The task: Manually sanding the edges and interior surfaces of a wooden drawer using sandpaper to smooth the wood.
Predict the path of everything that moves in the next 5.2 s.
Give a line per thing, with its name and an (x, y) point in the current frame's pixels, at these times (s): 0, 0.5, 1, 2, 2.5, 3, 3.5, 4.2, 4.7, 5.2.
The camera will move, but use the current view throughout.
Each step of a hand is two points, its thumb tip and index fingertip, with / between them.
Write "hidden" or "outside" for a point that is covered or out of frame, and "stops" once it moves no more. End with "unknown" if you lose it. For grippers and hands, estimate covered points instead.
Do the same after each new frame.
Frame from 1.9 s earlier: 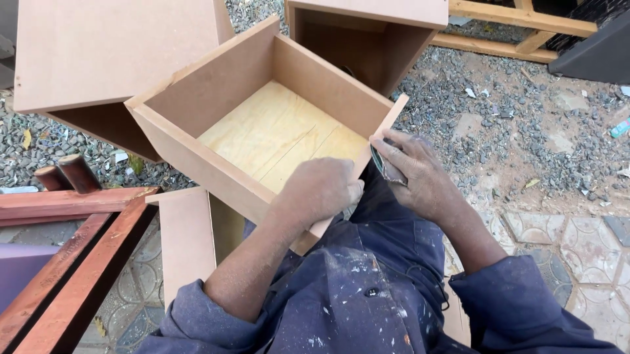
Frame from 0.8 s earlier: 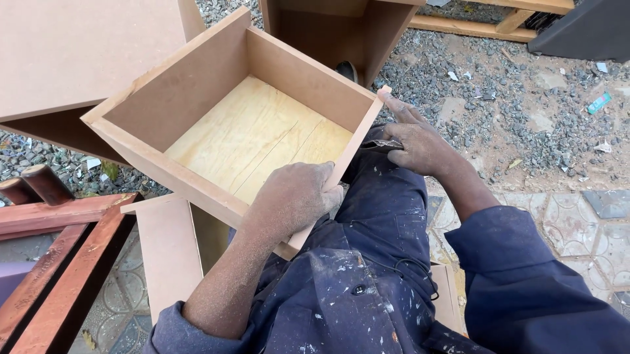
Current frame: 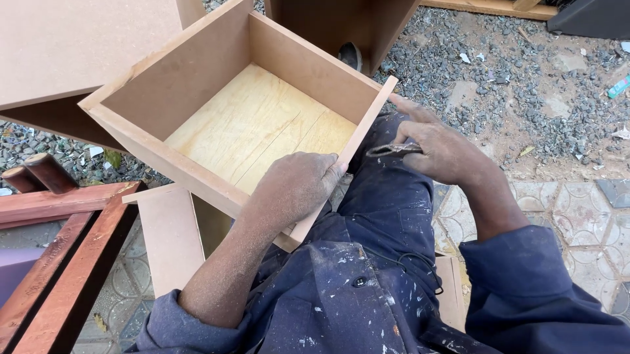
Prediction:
folded teal and grey sandpaper: (393, 149) (397, 127) (420, 108) (414, 100) (411, 102) (419, 94) (410, 93) (400, 110) (394, 112) (421, 87)
left hand: (344, 161)/(333, 174) (343, 159)/(337, 166) (342, 160)/(335, 169) (341, 161)/(336, 170) (342, 162)/(337, 161) (345, 167)/(337, 163) (345, 183)/(337, 159) (341, 185)/(337, 161) (341, 187)/(328, 177) (341, 186)/(327, 178)
right hand: (405, 159)/(397, 148) (408, 134)/(403, 125) (410, 114)/(407, 84) (416, 66)/(399, 81) (404, 74)/(399, 72) (404, 72)/(419, 75) (386, 86)/(406, 83) (372, 107)/(388, 100) (375, 104)/(395, 87) (418, 70)/(428, 64)

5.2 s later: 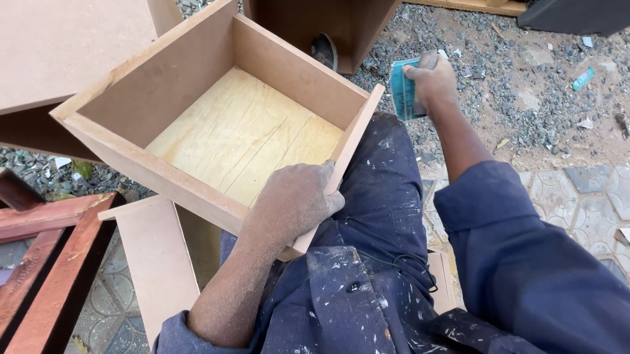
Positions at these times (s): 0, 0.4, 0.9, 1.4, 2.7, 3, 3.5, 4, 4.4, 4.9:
folded teal and grey sandpaper: (408, 88) (399, 95) (397, 91) (399, 91) (375, 147) (381, 124) (387, 171) (388, 178) (401, 147) (401, 133)
left hand: (337, 195)/(322, 186) (338, 195)/(323, 184) (337, 193)/(322, 184) (337, 195)/(323, 184) (336, 197)/(321, 188) (337, 196)/(323, 185) (342, 191)/(332, 173) (339, 194)/(323, 192) (343, 187)/(325, 187) (343, 173)/(326, 188)
right hand: (406, 71)/(415, 65) (382, 83)/(409, 76) (379, 80)/(408, 71) (380, 80)/(409, 73) (355, 140)/(375, 123) (359, 116)/(376, 108) (367, 178)/(374, 155) (371, 187)/(376, 164) (385, 153)/(395, 136) (386, 127)/(400, 114)

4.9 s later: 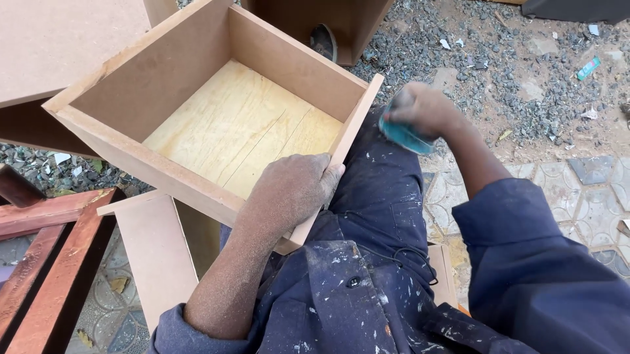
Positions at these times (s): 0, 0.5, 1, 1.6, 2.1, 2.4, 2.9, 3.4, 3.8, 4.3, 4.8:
folded teal and grey sandpaper: (402, 127) (398, 90) (395, 90) (394, 84) (366, 143) (386, 109) (394, 95) (393, 86) (392, 86) (389, 87) (389, 79)
left hand: (341, 167)/(324, 182) (335, 180)/(345, 145) (335, 185)/(346, 152) (336, 183)/(346, 153) (338, 183)/(335, 151) (338, 183)/(334, 153) (340, 184)/(337, 152) (336, 181)/(334, 147) (335, 182)/(334, 145) (340, 181)/(335, 149) (344, 181)/(337, 148)
right hand: (386, 120)/(400, 107) (382, 75)/(391, 82) (378, 74)/(388, 84) (371, 72)/(387, 78) (346, 135)/(376, 118) (362, 96)/(385, 92) (375, 71)/(375, 88) (373, 72)/(369, 72) (376, 77)/(371, 76) (382, 67)/(379, 75) (387, 50)/(380, 74)

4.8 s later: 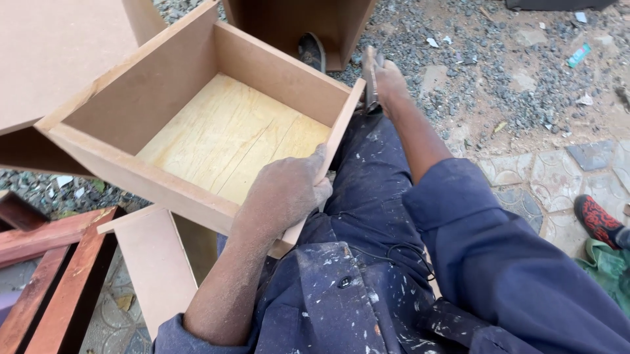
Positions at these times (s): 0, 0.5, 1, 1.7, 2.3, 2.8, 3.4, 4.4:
wooden drawer with pale plywood bottom: (209, 125) (219, 125) (222, 125) (221, 128) (218, 127) (222, 124) (219, 120) (214, 127)
folded teal and grey sandpaper: (370, 79) (372, 71) (369, 71) (346, 83) (353, 78) (336, 117) (353, 200) (388, 98)
left hand: (329, 180)/(322, 148) (324, 184)/(321, 147) (322, 186)/(319, 146) (328, 185)/(323, 154) (329, 184)/(323, 153) (331, 186)/(326, 153) (304, 154)/(301, 146) (334, 179)/(316, 172)
right hand: (366, 51)/(362, 75) (373, 54)/(368, 62) (361, 56)/(357, 63) (341, 90)/(350, 64) (349, 79)/(365, 65) (331, 121)/(338, 96) (326, 200)/(303, 172) (377, 82)/(398, 79)

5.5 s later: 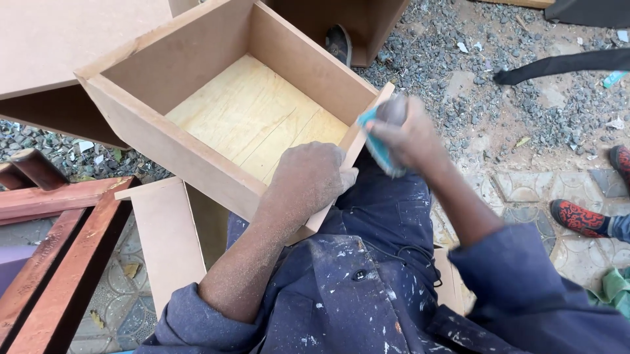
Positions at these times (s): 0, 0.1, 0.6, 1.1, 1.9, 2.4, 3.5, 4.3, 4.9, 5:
wooden drawer with pale plywood bottom: (239, 106) (239, 108) (241, 111) (238, 120) (232, 133) (235, 128) (244, 126) stops
folded teal and grey sandpaper: (384, 136) (371, 161) (364, 163) (349, 147) (348, 131) (358, 117) (363, 141) (358, 153) (336, 188) (325, 210)
left hand: (351, 173)/(335, 171) (346, 158)/(334, 168) (348, 98)/(335, 95) (283, 139)/(278, 166) (288, 142)/(283, 172) (289, 142)/(284, 173) (307, 138)/(287, 155) (297, 131)/(283, 144) (289, 134)/(278, 142) (291, 135)/(278, 144)
right hand: (363, 127)/(394, 112) (351, 155)/(377, 138) (336, 157)/(334, 136) (353, 129)/(333, 128) (341, 117)/(351, 125) (348, 103)/(359, 104) (354, 143)/(376, 116) (354, 144)/(372, 119) (323, 196)/(351, 144) (312, 221)/(340, 159)

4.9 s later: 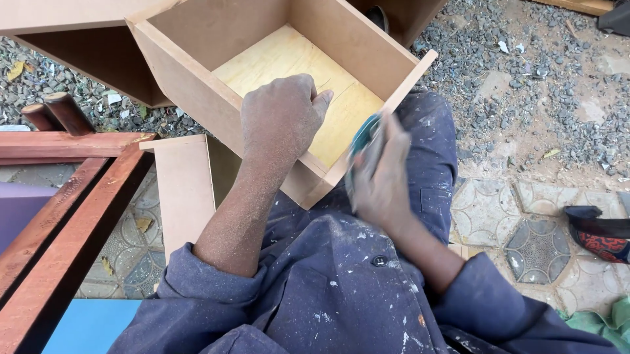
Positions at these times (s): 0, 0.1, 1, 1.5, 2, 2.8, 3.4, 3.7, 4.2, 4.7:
wooden drawer with pale plywood bottom: (279, 81) (280, 82) (284, 77) (280, 83) (276, 78) (276, 75) (281, 70) stops
folded teal and grey sandpaper: (365, 152) (352, 171) (408, 102) (379, 164) (383, 136) (420, 103) (412, 114) (398, 127) (379, 149) (423, 106)
left hand: (324, 94)/(310, 103) (325, 95)/(310, 105) (341, 120)/(327, 113) (344, 107)/(335, 127) (337, 85)/(335, 110) (343, 91)/(338, 113) (352, 88)/(344, 112) (353, 85)/(345, 110) (349, 81)/(342, 107) (384, 155)/(367, 134)
right hand: (353, 155)/(386, 111) (338, 179)/(373, 122) (390, 94)/(421, 71) (353, 163)/(387, 110) (362, 134)/(395, 108) (397, 102)/(438, 81) (387, 114)/(431, 87) (379, 125)/(414, 105) (374, 144)/(386, 129) (427, 81)/(426, 89)

